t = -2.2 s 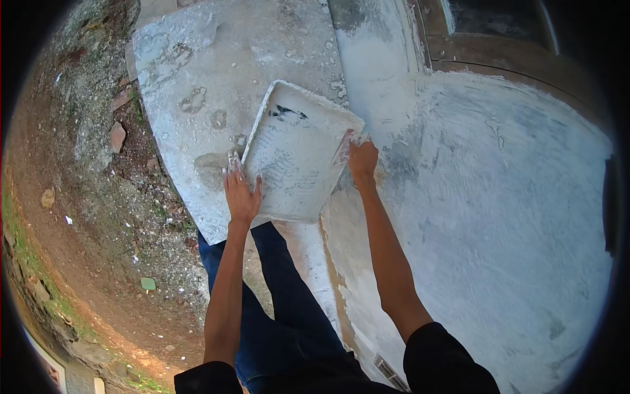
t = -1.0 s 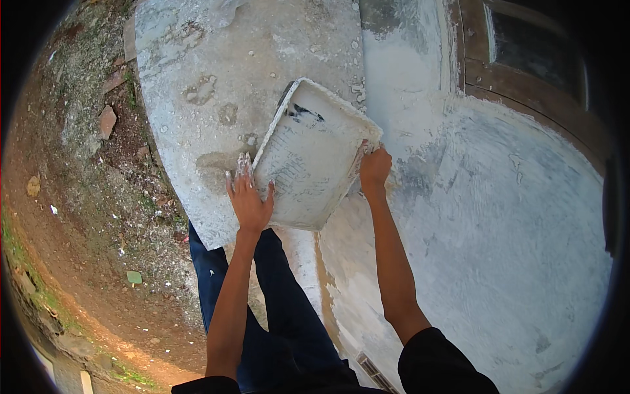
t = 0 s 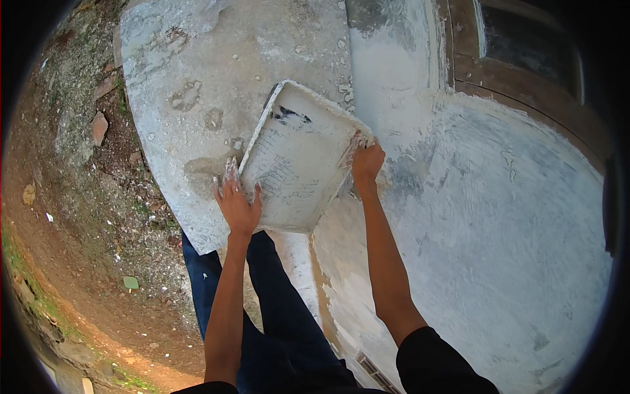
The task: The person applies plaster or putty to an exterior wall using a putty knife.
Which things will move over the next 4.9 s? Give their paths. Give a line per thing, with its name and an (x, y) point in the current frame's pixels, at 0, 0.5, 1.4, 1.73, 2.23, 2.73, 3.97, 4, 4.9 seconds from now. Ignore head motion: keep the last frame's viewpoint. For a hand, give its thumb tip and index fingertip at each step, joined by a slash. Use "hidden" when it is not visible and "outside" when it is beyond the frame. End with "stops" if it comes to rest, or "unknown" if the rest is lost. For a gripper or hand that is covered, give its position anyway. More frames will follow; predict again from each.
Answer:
red plaster-smeared putty scraper: (352, 150) (346, 155) (330, 161) (354, 147) (349, 155) (347, 152) (308, 121) (309, 124) (302, 119)
right hand: (362, 145)/(368, 146) (358, 151)/(364, 152) (345, 161)/(354, 167) (361, 147)/(364, 150) (361, 150)/(369, 154) (353, 149)/(362, 154) (324, 139)/(324, 133) (320, 140)/(320, 137) (312, 135)/(309, 131)

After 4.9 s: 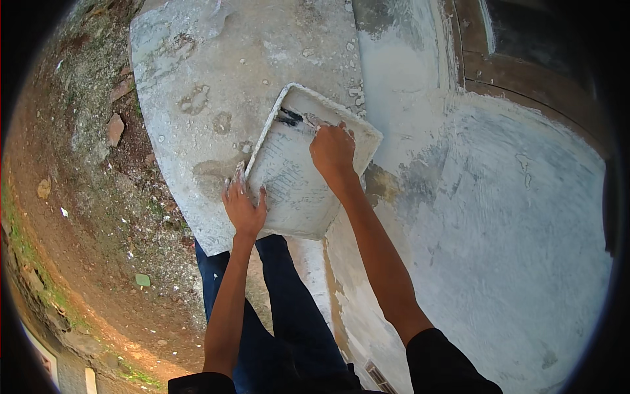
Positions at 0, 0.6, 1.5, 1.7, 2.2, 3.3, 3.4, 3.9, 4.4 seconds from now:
red plaster-smeared putty scraper: (311, 122) (305, 119) (294, 197) (301, 195) (273, 216) (261, 214) (270, 208) (310, 207) (304, 206)
left hand: (261, 188)/(239, 172) (259, 188)/(239, 171) (254, 190)/(239, 174) (240, 195)/(234, 184) (232, 220)/(231, 205) (223, 220)/(226, 212) (225, 217)/(228, 208) (236, 215)/(233, 197) (241, 235)/(223, 220)
right hand: (321, 138)/(319, 134) (325, 131)/(321, 128) (299, 212)/(293, 191) (305, 210)/(302, 192) (280, 232)/(273, 212) (281, 215)/(282, 213) (288, 209)/(289, 204) (325, 212)/(329, 203) (318, 207)/(318, 185)

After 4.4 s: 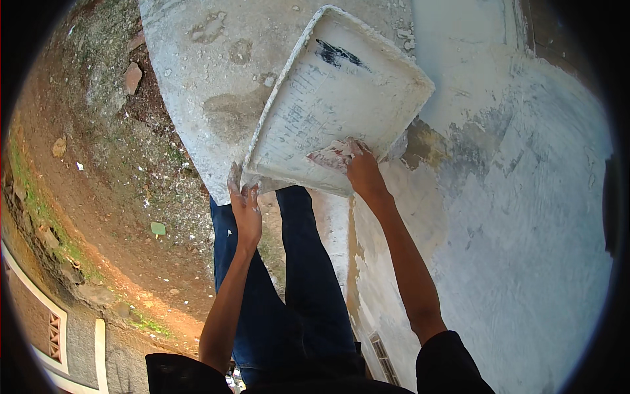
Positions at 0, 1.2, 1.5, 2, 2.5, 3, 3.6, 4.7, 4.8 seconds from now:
red plaster-smeared putty scraper: (333, 157) (319, 155) (284, 151) (291, 159) (285, 161) (331, 167) (329, 173) (320, 170) (320, 170)
left hand: (254, 184)/(236, 165) (297, 197)/(280, 178) (264, 189)/(245, 171) (271, 191)/(253, 175) (271, 193)/(248, 171) (296, 199)/(281, 182) (304, 199)/(287, 182) (289, 201)/(279, 186) (285, 203)/(278, 187)
right hand: (350, 160)/(351, 135) (344, 158)/(336, 131) (309, 154)/(300, 128) (318, 157)/(301, 136) (310, 158)/(289, 140) (353, 171)/(341, 149) (353, 177)/(336, 154) (341, 173)/(330, 150) (340, 173)/(332, 152)

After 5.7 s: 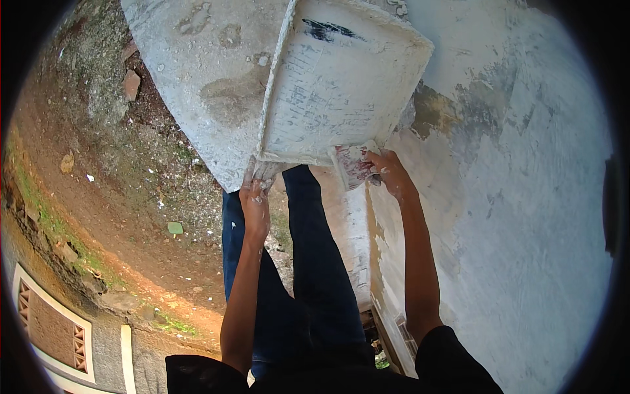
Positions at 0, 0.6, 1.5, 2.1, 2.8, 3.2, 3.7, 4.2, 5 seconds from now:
red plaster-smeared putty scraper: (354, 164) (365, 176) (341, 176) (313, 175) (291, 164) (301, 137) (290, 132) (289, 129) (284, 135)
left hand: (258, 178)/(255, 159) (252, 173)/(253, 157) (257, 174)/(257, 158) (255, 175)/(256, 161) (250, 171)/(259, 158) stops
right hand: (367, 154)/(368, 156) (382, 167)/(381, 178) (354, 165)/(353, 167) (329, 163)/(329, 171) (308, 151)/(311, 140) (318, 138)/(322, 118) (314, 131)/(295, 114) (306, 129)/(294, 108) (300, 136)/(288, 116)

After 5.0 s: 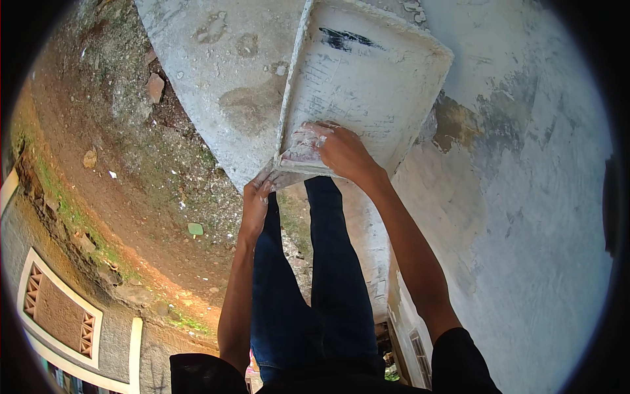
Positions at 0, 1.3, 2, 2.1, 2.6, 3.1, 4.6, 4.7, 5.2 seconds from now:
red plaster-smeared putty scraper: (302, 146) (320, 128) (372, 101) (373, 103) (342, 91) (343, 90) (318, 91) (323, 87) (335, 80)
left hand: (269, 181)/(272, 166) (271, 171)/(270, 153) (270, 102)/(267, 96) (272, 103)/(266, 97) (267, 104)/(263, 97) (266, 104)/(261, 98) (269, 103)/(262, 104) stops
right hand: (319, 147)/(307, 127) (337, 124)/(344, 108) (388, 108)/(395, 101) (390, 111)/(396, 105) (360, 97)/(370, 80) (358, 94)/(375, 77) (332, 96)/(339, 90) (343, 95)/(350, 89) (353, 87)/(360, 81)

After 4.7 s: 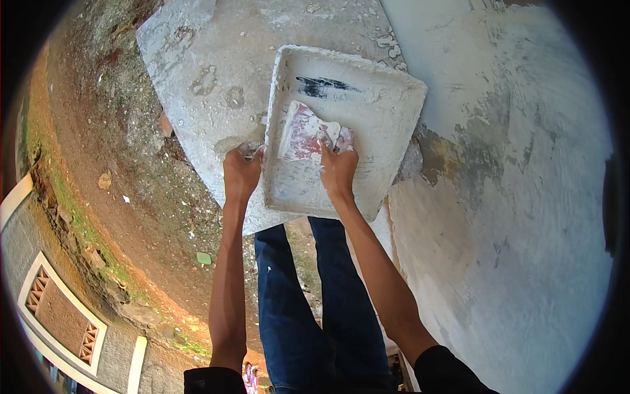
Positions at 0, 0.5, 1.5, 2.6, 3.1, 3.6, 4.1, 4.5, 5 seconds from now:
red plaster-smeared putty scraper: (306, 133) (319, 124) (304, 127) (324, 129) (306, 122) (321, 104) (324, 117) (311, 106) (334, 109)
right hand: (324, 139)/(331, 133) (335, 130)/(343, 123) (319, 129)/(325, 120) (341, 127)/(348, 123) (324, 121)/(329, 115) (336, 94)/(342, 97) (341, 110)/(338, 105) (325, 97)/(330, 96) (354, 108)/(355, 102)

